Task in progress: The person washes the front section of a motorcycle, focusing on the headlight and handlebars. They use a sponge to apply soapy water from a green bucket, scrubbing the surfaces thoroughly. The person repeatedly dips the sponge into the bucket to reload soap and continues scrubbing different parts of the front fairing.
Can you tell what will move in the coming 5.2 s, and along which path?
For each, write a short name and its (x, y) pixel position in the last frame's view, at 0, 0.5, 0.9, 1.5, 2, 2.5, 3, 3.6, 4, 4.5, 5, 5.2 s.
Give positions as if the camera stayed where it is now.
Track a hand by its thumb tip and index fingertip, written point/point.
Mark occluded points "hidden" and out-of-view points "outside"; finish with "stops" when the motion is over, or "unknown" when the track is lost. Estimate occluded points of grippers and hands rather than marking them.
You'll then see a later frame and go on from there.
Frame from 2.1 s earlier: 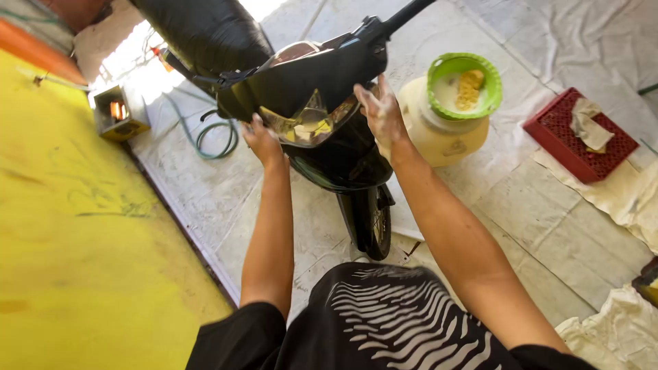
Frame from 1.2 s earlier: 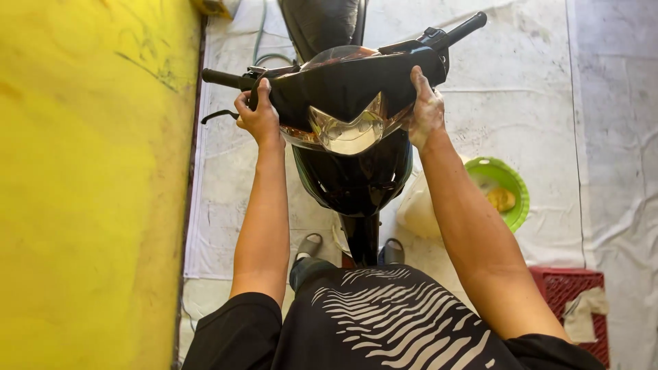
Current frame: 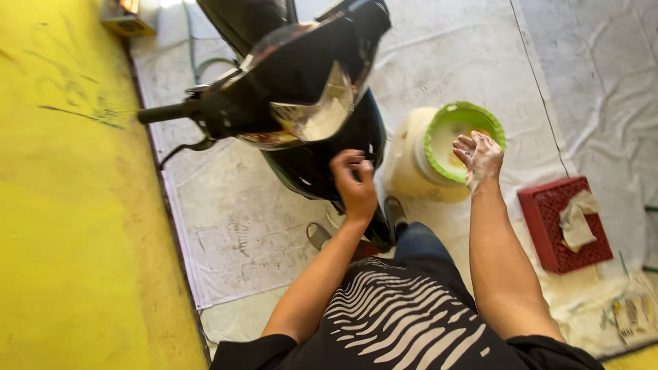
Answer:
yellow sponge: (456, 157) (487, 117) (485, 104) (501, 94) (514, 106) (543, 95) (547, 112) (526, 132) (468, 53) (199, 97) (218, 52) (182, 93)
black motorcycle handlebar with headlight: (293, 82) (293, 82) (293, 82) (293, 82) (293, 82) (293, 82) (293, 82) (294, 65) (293, 64) (322, 58) (308, 68) (311, 59)
left hand: (365, 160)/(357, 153) (455, 147)/(449, 143) (453, 144)/(449, 144) (475, 112)/(459, 113) (491, 105)/(484, 119) (447, 109)/(446, 122) (395, 101)/(402, 106) (295, 67)/(280, 44) (211, 70)/(200, 77) (187, 71)/(208, 81) (175, 77)/(203, 78) (178, 74)/(190, 71)
right hand: (478, 131)/(477, 133) (465, 147)/(477, 130) (466, 131)/(466, 134) (505, 98)/(497, 100) (488, 115)/(490, 110) (510, 102)/(515, 102) (518, 105)/(517, 99) (521, 126)/(531, 114) (470, 36)/(494, 9) (210, 133)/(199, 95) (221, 61)/(252, 60) (196, 121)/(176, 94)

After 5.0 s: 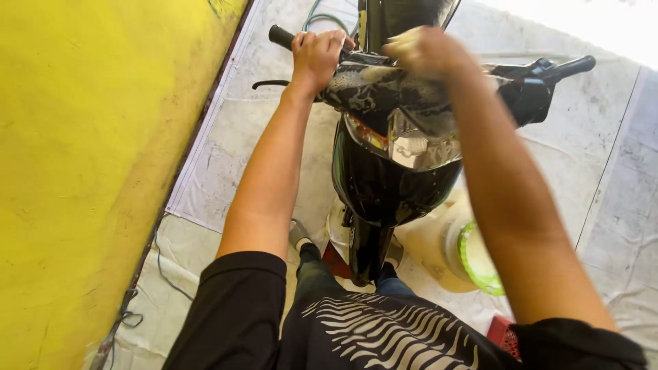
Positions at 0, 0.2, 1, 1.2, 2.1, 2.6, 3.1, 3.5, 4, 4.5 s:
yellow sponge: (409, 46) (357, 57) (362, 68) (464, 133) (428, 43) (551, 59) (419, 146) (550, 159) (516, 95) (496, 87)
black motorcycle handlebar with headlight: (424, 101) (429, 95) (437, 84) (431, 83) (440, 90) (436, 89) stops
left hand: (339, 30)/(353, 47) (340, 29)/(346, 33) (352, 36)/(355, 30) (359, 21)/(364, 37) (445, 73)/(425, 59) (431, 72)/(421, 53) (420, 72)/(414, 54) (422, 74)/(418, 56) (422, 75)/(414, 55) (418, 78)/(412, 55)
right hand: (387, 49)/(408, 67) (333, 84)/(339, 49) (348, 114)/(347, 94) (438, 151)/(449, 130) (411, 41)/(408, 57) (526, 82)/(548, 62) (419, 182)/(413, 160) (553, 160)/(555, 155) (512, 95)/(516, 90) (477, 105)/(497, 76)

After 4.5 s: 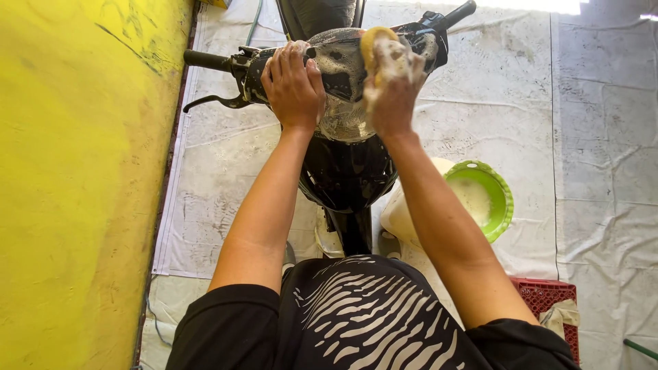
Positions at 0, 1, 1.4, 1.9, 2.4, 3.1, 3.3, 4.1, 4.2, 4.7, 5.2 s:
yellow sponge: (381, 51) (340, 62) (334, 59) (261, 85) (381, 109) (415, 144) (419, 112) (321, 88) (326, 98) (383, 122) (394, 71)
left hand: (310, 62)/(300, 45) (308, 63)/(300, 44) (339, 137)/(318, 107) (367, 169)/(346, 144) (347, 165)/(319, 139) (359, 167)/(362, 163) (341, 136)/(334, 135) (363, 173)/(362, 168) (364, 175)/(363, 167) (365, 176)/(364, 174) (372, 182)/(365, 178)
right hand: (375, 72)/(377, 42) (335, 98)/(335, 72) (325, 88)/(329, 75) (270, 121)/(270, 106) (377, 128)/(372, 114) (419, 140)/(422, 139) (411, 122)/(418, 103) (318, 107)/(320, 109) (325, 110)/(319, 100) (378, 132)/(379, 109) (391, 89)/(378, 73)

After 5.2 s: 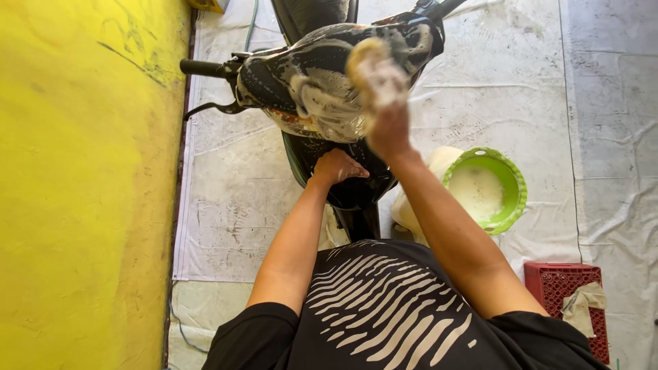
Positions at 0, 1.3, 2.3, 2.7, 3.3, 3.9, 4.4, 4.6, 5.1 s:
yellow sponge: (370, 65) (410, 42) (418, 36) (367, 121) (405, 95) (413, 82) (364, 94) (341, 60) (320, 131)
left hand: (365, 176)/(358, 173) (360, 35)/(343, 28) (355, 35)/(338, 27) (354, 42)/(336, 29) (354, 45)/(336, 27) (361, 90)/(342, 59) (347, 181)/(345, 156) (307, 146)/(295, 132) (254, 145)/(272, 127)
right hand: (370, 83)/(355, 68) (393, 64)/(398, 46) (412, 58)/(415, 28) (355, 143)/(365, 114) (391, 105)/(403, 89) (403, 91)/(411, 67) (361, 118)/(359, 90) (338, 83)/(323, 52) (335, 137)/(316, 132)

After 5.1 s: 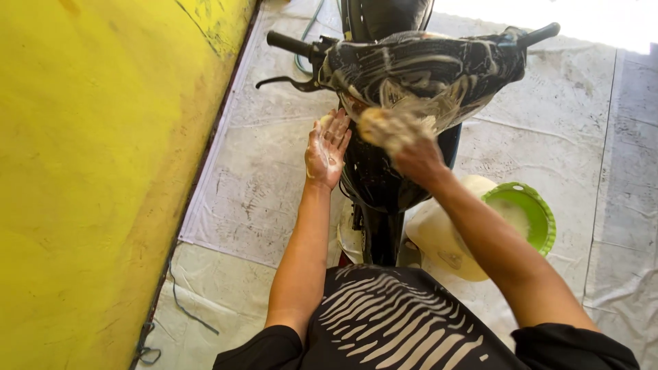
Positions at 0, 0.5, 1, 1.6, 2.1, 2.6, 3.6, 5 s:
yellow sponge: (378, 125) (344, 103) (391, 121) (432, 108) (412, 122) (391, 153) (419, 153) (433, 134)
left hand: (314, 122)/(333, 109) (324, 126)/(356, 113) (374, 126)/(366, 97) (369, 114)/(367, 93) (367, 112)/(375, 97) (364, 139)/(358, 131) (404, 137)/(388, 114) (399, 143)/(383, 124)
right hand: (392, 135)/(374, 125) (351, 118)/(335, 103) (385, 142)/(382, 125) (427, 134)/(421, 111) (415, 142)/(405, 118) (393, 170)/(388, 155) (412, 153)/(422, 125) (402, 128)/(424, 99)

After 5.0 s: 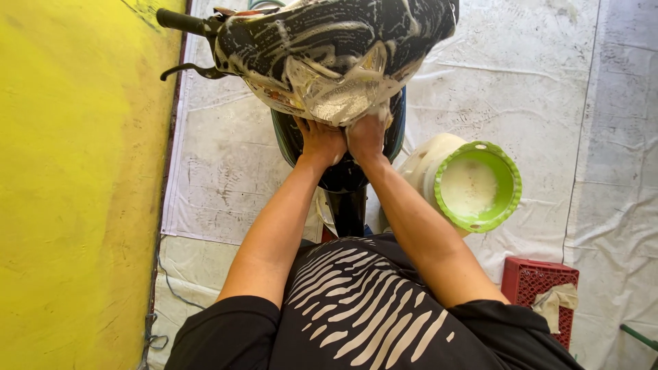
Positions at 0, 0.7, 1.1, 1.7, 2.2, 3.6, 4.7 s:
yellow sponge: (376, 116) (367, 137) (380, 136) (397, 134) (367, 184) (379, 121) (354, 150)
left hand: (345, 129)/(326, 109) (346, 136)/(326, 113) (338, 134)/(323, 115) (349, 129)/(322, 114) (349, 137)/(331, 113) (364, 166)/(343, 130) (335, 166)/(345, 162)
right hand: (342, 113)/(360, 78) (355, 152)/(362, 138) (367, 106)/(381, 93) (399, 128)/(392, 134) (358, 180)/(368, 177) (371, 121)/(376, 108) (350, 165)/(349, 158)

